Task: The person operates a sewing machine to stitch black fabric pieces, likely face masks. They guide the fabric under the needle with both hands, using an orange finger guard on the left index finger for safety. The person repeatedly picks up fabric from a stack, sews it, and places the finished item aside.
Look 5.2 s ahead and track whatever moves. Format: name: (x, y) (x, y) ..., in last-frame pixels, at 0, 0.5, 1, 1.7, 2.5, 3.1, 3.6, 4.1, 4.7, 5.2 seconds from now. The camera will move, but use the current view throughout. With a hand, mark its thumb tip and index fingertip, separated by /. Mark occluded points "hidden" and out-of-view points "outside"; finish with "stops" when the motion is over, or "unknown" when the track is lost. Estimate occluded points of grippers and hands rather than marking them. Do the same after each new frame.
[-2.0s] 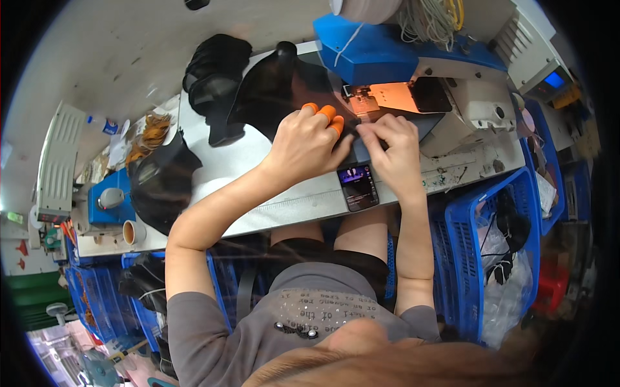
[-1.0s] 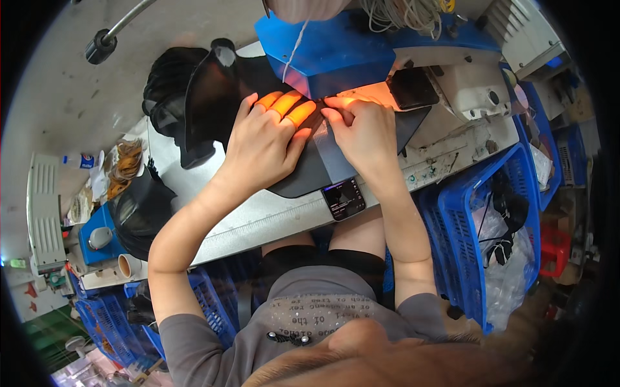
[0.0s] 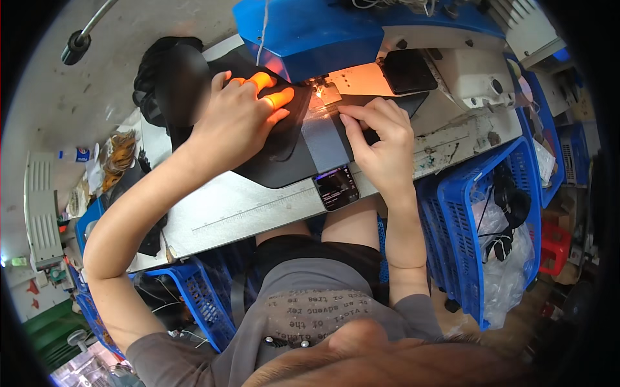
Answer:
black fabric piece: (199, 102) (221, 122) (206, 97) (228, 137) (199, 164) (127, 148) (110, 203) (121, 195) (123, 173) (123, 173)
black fabric piece: (148, 102) (148, 102) (148, 102) (148, 102) (148, 102) (148, 102) (148, 102) (148, 102) (162, 112) (189, 132)
left hand: (275, 115)/(281, 95) (278, 127)/(282, 106) (268, 110)/(278, 84) (293, 106)/(281, 82) (258, 176)/(244, 138) (127, 155)/(134, 148) (143, 159)/(115, 159) (157, 169)/(141, 162) (189, 133)/(186, 130) (283, 143)/(279, 128)
right hand: (345, 118)/(343, 112) (337, 126)/(332, 118) (339, 130)/(330, 121) (341, 128)/(335, 119) (346, 122)/(341, 116) (352, 119)/(346, 112) stops

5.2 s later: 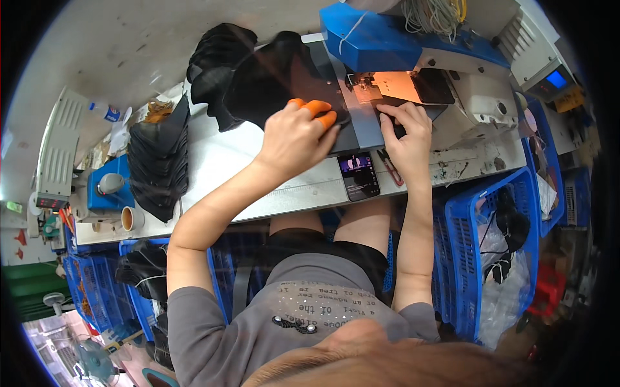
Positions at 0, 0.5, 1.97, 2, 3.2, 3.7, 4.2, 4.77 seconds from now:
black fabric piece: (271, 85) (275, 91) (287, 43) (288, 44) (285, 75) (269, 69) (279, 99) (269, 118)
left hand: (330, 126)/(328, 113) (336, 133)/(342, 113) (322, 97)/(332, 82) (322, 97)/(332, 82) (309, 110)/(334, 93) (321, 97)/(331, 79) (340, 100)/(334, 83) (316, 132)/(304, 101)
right hand: (384, 118)/(381, 110) (360, 118)/(365, 107) (385, 111)/(385, 105) stops

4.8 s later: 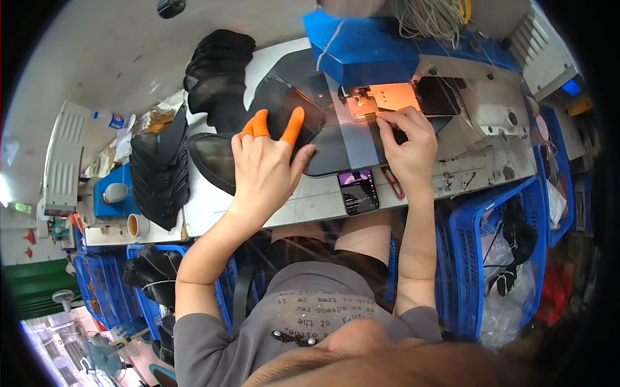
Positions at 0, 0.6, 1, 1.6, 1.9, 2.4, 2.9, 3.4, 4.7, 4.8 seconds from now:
black fabric piece: (254, 140) (239, 132) (225, 162) (222, 183) (222, 185) (219, 196) (226, 191) (222, 191) (278, 225) (278, 234)
left hand: (308, 148)/(295, 115) (236, 153)/(230, 132) (242, 170)/(224, 146) (263, 179)/(240, 156) (261, 180)/(243, 159) (255, 195)/(241, 164) (267, 191)/(250, 163) (262, 192)/(246, 164) (272, 197)/(266, 192) (273, 198)/(267, 193)
right hand: (382, 121)/(382, 118) (386, 118)/(387, 114) (245, 192)/(253, 179) (262, 181)/(270, 186) (260, 185)/(266, 190) (259, 199)/(265, 196) (271, 195)/(271, 199) (264, 202)/(268, 201) (281, 198)/(279, 192) (283, 197)/(280, 192)

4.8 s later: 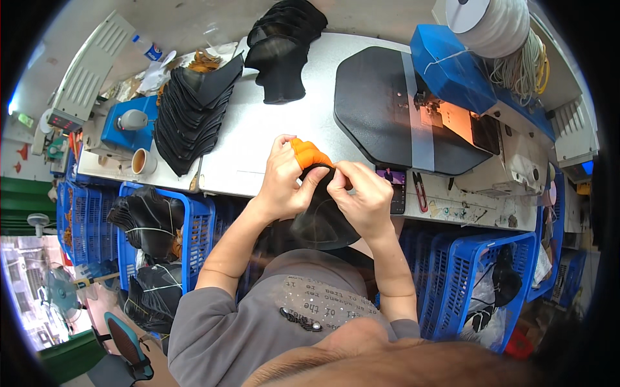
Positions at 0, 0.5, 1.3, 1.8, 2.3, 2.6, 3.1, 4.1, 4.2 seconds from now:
black fabric piece: (320, 208) (314, 215) (320, 212) (320, 170) (301, 156) (293, 153) (192, 74) (198, 80) (198, 80)
left hand: (325, 171)/(322, 164) (322, 175)/(320, 167) (324, 181)/(323, 173) (322, 186)/(292, 134) (297, 161)/(300, 149) (295, 160)/(293, 146) (240, 51)/(200, 36) (283, 103)/(291, 85) (283, 100)/(287, 88)
right hand: (336, 173)/(337, 167) (336, 181)/(337, 173) (337, 182)/(336, 172) (323, 183)/(323, 170) (397, 318)/(412, 314) (404, 378)/(416, 371) outside/(418, 381) outside outside/(437, 383)

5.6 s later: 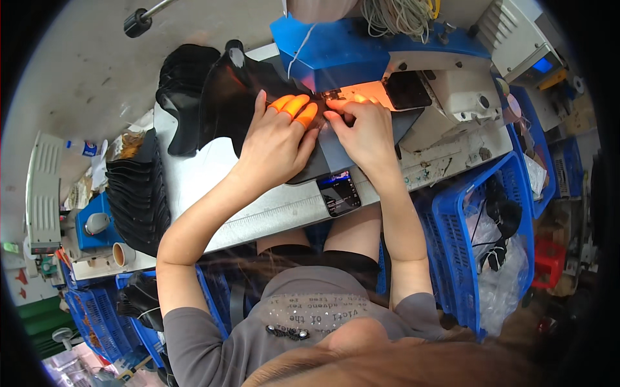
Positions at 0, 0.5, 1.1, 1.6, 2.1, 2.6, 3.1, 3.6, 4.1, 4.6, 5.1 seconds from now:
black fabric piece: (240, 102) (241, 91) (243, 88) (245, 122) (262, 132) (263, 120) (250, 113) (262, 107) (250, 99) (246, 115) (267, 149)
left hand: (310, 134)/(310, 111) (303, 121)/(309, 102) (289, 120)/(299, 102) (302, 122)/(300, 108) (310, 112)/(302, 99) (292, 123)/(300, 108) (292, 139)/(299, 104) (297, 140)/(305, 110) (296, 124)/(304, 96) (297, 115)/(295, 94) (315, 115)/(298, 101)
right hand: (327, 115)/(331, 108) (335, 113)/(337, 107) (354, 117)/(355, 110) (351, 117)/(352, 115) (334, 133)/(334, 123) (329, 139)/(326, 122) (331, 138)/(330, 133) (345, 140)/(346, 140) (355, 140)/(355, 140) stops

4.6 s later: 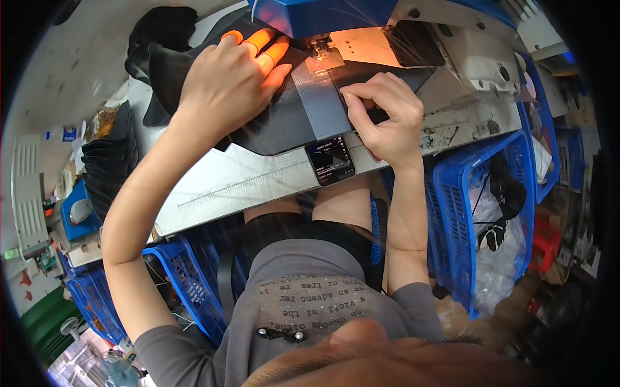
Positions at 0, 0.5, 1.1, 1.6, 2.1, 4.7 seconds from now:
black fabric piece: (189, 77) (221, 119) (205, 129) (95, 140) (113, 136) (113, 139)
black fabric piece: (147, 79) (147, 79) (147, 79) (147, 79) (147, 79) (162, 67)
left hand: (278, 70)/(276, 45) (300, 69)/(279, 54) (285, 157)/(260, 103) (126, 135)/(108, 116) (148, 114)/(124, 111) (178, 109)/(165, 107)
right hand: (350, 98)/(349, 98) (349, 95)/(349, 94) (353, 96)/(352, 96) (357, 94)/(357, 92) (355, 92)/(357, 93) outside

